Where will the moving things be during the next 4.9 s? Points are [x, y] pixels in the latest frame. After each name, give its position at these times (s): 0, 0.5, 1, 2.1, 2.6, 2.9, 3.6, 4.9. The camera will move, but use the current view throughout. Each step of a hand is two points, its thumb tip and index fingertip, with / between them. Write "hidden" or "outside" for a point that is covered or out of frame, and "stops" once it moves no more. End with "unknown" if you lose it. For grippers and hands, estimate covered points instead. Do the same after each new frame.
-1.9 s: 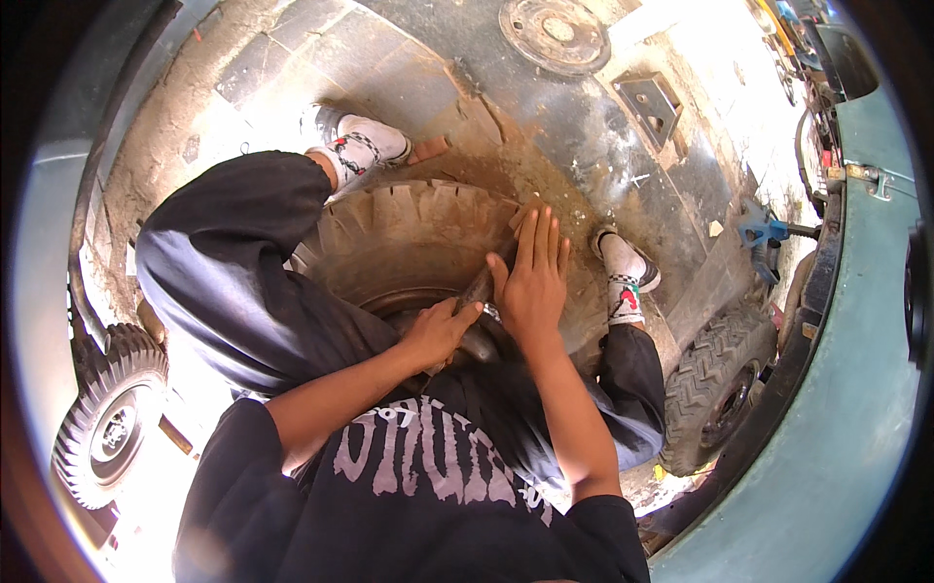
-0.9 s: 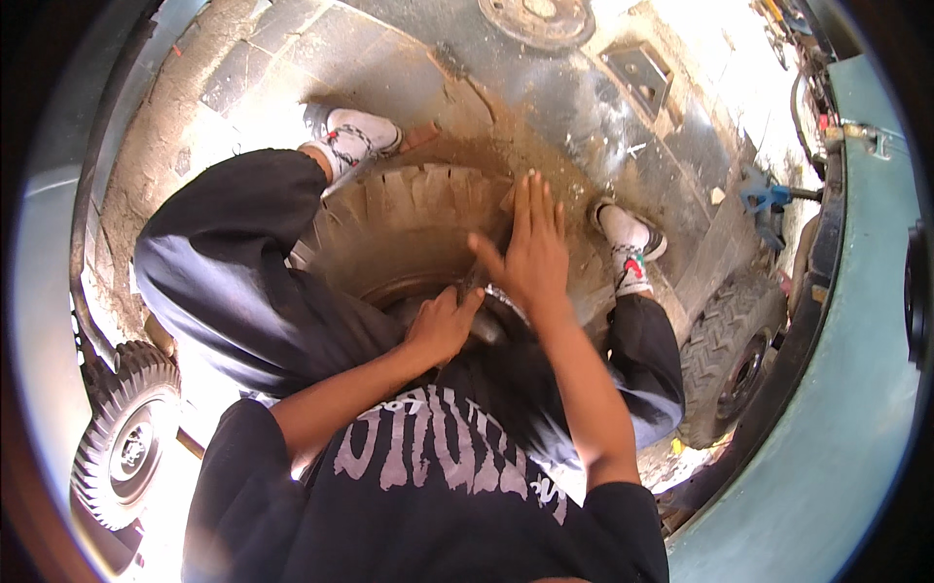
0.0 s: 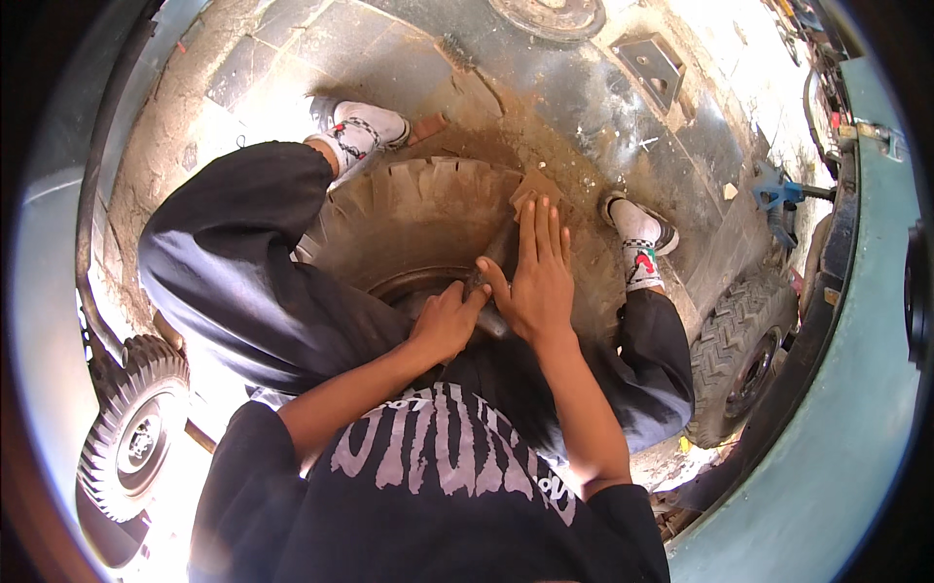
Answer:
small piece of brown sandpaper: hidden hidden hidden hidden hidden hidden [553, 191] [551, 218]
left hand: [471, 295]/[474, 284] [479, 298]/[477, 295] [481, 289]/[470, 288] [483, 277]/[466, 304] [483, 290]/[464, 290] [483, 280]/[467, 304] [485, 279]/[462, 302] [537, 232]/[549, 216]
right hand: [480, 247]/[537, 189] [499, 216]/[558, 166] [487, 233]/[545, 176] [484, 241]/[542, 184] [475, 229]/[532, 173] [479, 253]/[530, 198] [541, 225]/[551, 210] [548, 225]/[541, 206]

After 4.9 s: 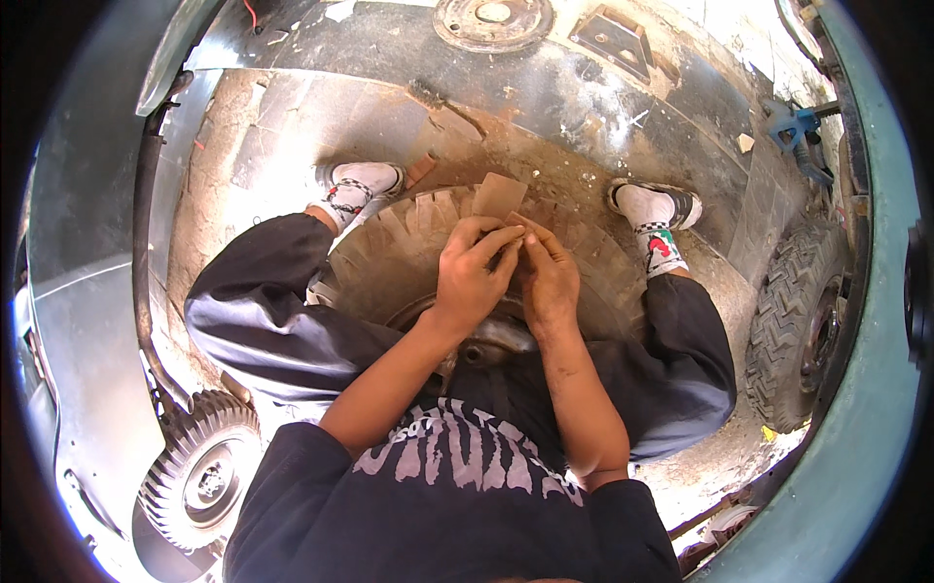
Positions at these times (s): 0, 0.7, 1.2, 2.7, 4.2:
small piece of brown sandpaper: [525, 226] [555, 212] [541, 203] hidden hidden
left hand: [514, 243]/[517, 224] [470, 297]/[454, 289] [466, 313]/[468, 303] [475, 331]/[455, 304] [471, 333]/[451, 305]
right hand: [526, 233]/[519, 218] [567, 201]/[563, 191] [536, 211]/[535, 193] [469, 270]/[504, 197] [462, 265]/[501, 191]

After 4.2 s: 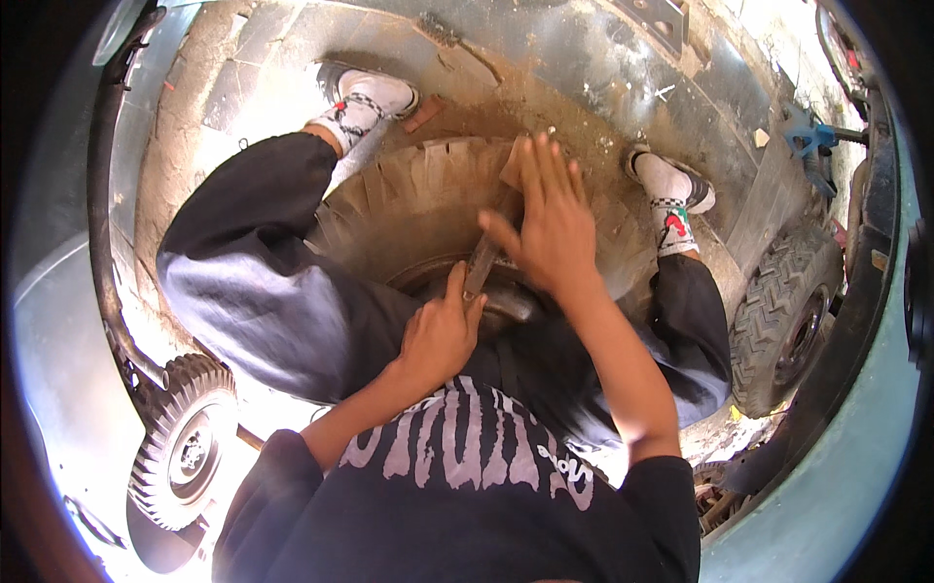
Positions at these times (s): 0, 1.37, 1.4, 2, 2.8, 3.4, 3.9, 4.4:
rusty metal pedal arm with square plate: [483, 259] [493, 248] [492, 256] [491, 252] [494, 240] [500, 232] stops
small piece of brown sandpaper: hidden hidden hidden hidden [601, 196] [577, 192] [582, 152] [571, 188]
left hand: [479, 299]/[457, 266] [481, 297]/[459, 263] [481, 294]/[459, 261] [485, 299]/[463, 262] [490, 265]/[456, 226] [513, 252]/[484, 228] [512, 246]/[486, 245] [511, 249]/[485, 251]
right hand: [479, 226]/[531, 149] [482, 238]/[529, 165] [486, 244]/[532, 172] [504, 161]/[539, 122] [630, 195]/[607, 181] [566, 181]/[572, 178] [558, 144]/[571, 156] [550, 170]/[563, 186]

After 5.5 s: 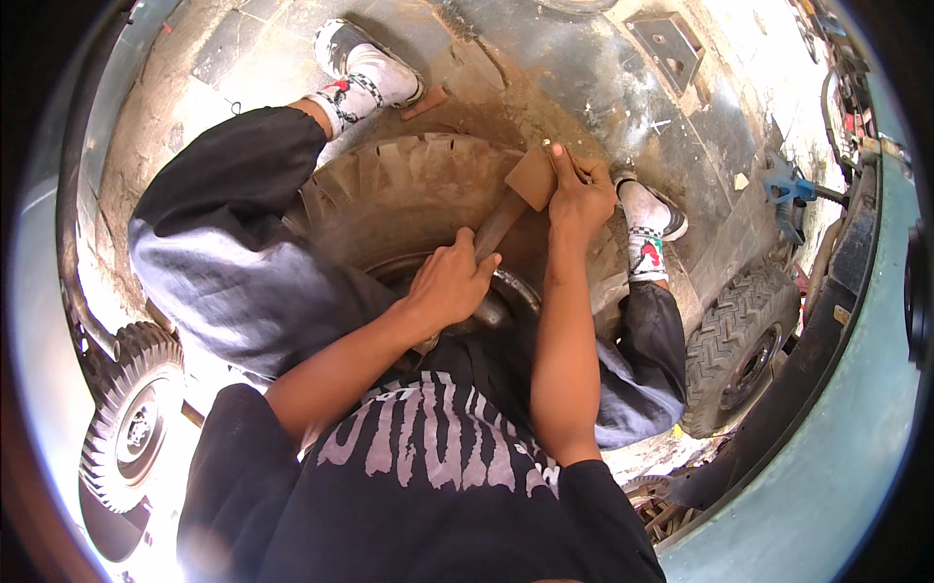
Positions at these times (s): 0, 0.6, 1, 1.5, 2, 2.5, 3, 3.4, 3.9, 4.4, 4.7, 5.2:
rusty metal pedal arm with square plate: [487, 240] [487, 240] [487, 239] [482, 243] [480, 239] [467, 244] [494, 264] [491, 274] [493, 270] [490, 268] [486, 267] [472, 265]
small piece of brown sandpaper: [574, 166] [576, 176] [566, 153] [539, 181] [563, 209] [575, 203] [573, 222] [526, 205] [512, 212] [510, 200] [508, 203] [500, 219]
left hand: [493, 256]/[467, 253] [493, 258]/[466, 250] [493, 255]/[467, 249] [491, 259]/[464, 251] [491, 250]/[463, 242] [455, 271]/[445, 289] [499, 320]/[484, 294] [502, 304]/[492, 315] [497, 300]/[491, 323] [491, 293]/[490, 314] [480, 277]/[486, 309] [448, 247]/[472, 300]
right hand: [554, 147]/[566, 161] [556, 157]/[566, 173] [540, 142]/[556, 156] [515, 168]/[539, 174] [536, 191]/[553, 196] [579, 200]/[577, 203] [585, 212]/[586, 204] [527, 214]/[534, 196] [513, 270]/[513, 218] [511, 244]/[517, 197] [506, 248]/[514, 201] [499, 264]/[509, 214]

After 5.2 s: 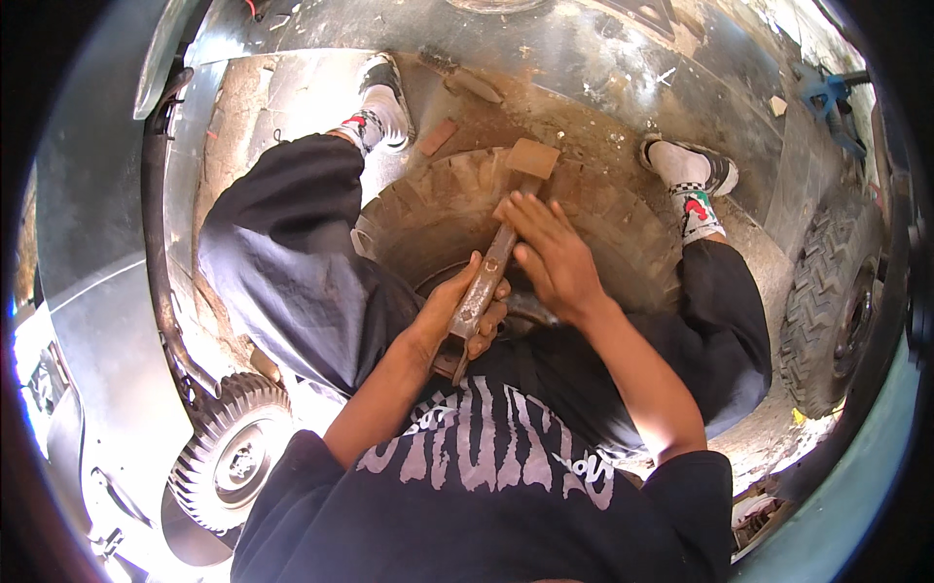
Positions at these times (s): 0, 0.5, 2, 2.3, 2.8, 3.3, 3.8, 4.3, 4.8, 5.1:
rusty metal pedal arm with square plate: [495, 259] [487, 247] [557, 213] [559, 206] [560, 211] [549, 201] [561, 213] [514, 234] [522, 239] [525, 235]
small piece of brown sandpaper: [505, 210] [508, 196] [575, 190] [576, 187] [572, 184] [576, 187] [584, 193] [555, 210] [606, 227] [586, 237]
left hand: [469, 248]/[502, 292] [451, 235]/[507, 264] [531, 279]/[506, 211] [536, 249]/[513, 202] [543, 225]/[513, 185] [521, 239]/[482, 189] [543, 272]/[503, 229] [479, 234]/[487, 243] [509, 300]/[498, 277] [512, 298]/[504, 250]
right hand: [516, 252]/[513, 203] [524, 241]/[511, 194] [578, 224]/[579, 186] [579, 218]/[582, 184] [569, 215]/[582, 185] [557, 213]/[581, 187] [561, 212]/[585, 193] [554, 227]/[555, 207] [609, 226]/[608, 219] [584, 235]/[592, 228]

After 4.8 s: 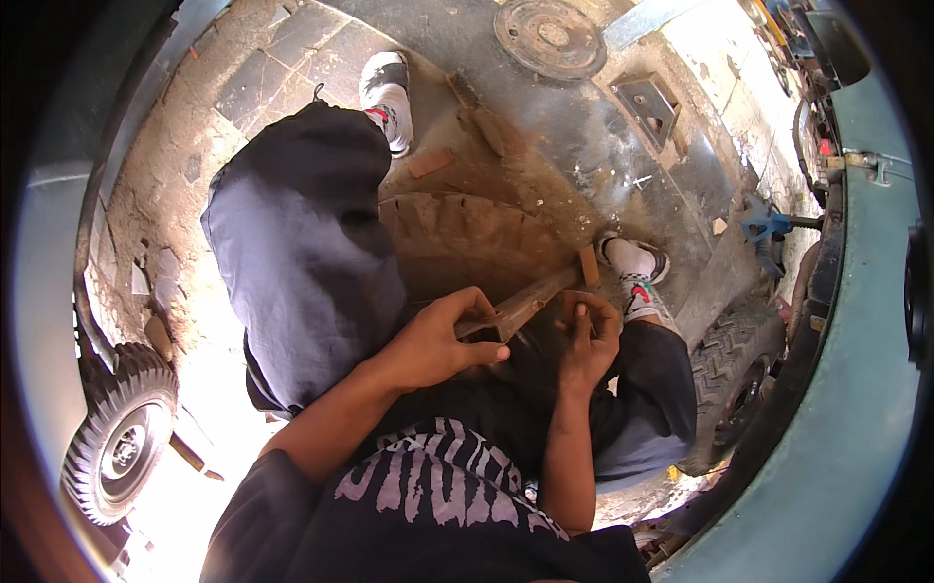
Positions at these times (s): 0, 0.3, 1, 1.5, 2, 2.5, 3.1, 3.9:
rusty metal pedal arm with square plate: [528, 303] [530, 300] [528, 309] [526, 315] stops
small piece of brown sandpaper: [578, 303] [566, 310] [554, 317] [555, 313] [554, 305] [552, 303] [561, 295] [548, 294]
left hand: [508, 355]/[492, 330] [512, 354]/[497, 305] [517, 342]/[512, 336] [514, 344]/[511, 335] [518, 340]/[517, 339] [520, 346]/[518, 330] [519, 333]/[522, 336] [509, 325]/[519, 342]
right hand: [581, 303]/[581, 297] [565, 308]/[572, 303] [541, 310]/[558, 304] [540, 307]/[557, 302] [540, 302]/[559, 295] [537, 296]/[551, 294] [548, 293]/[560, 289] [535, 291]/[545, 285]

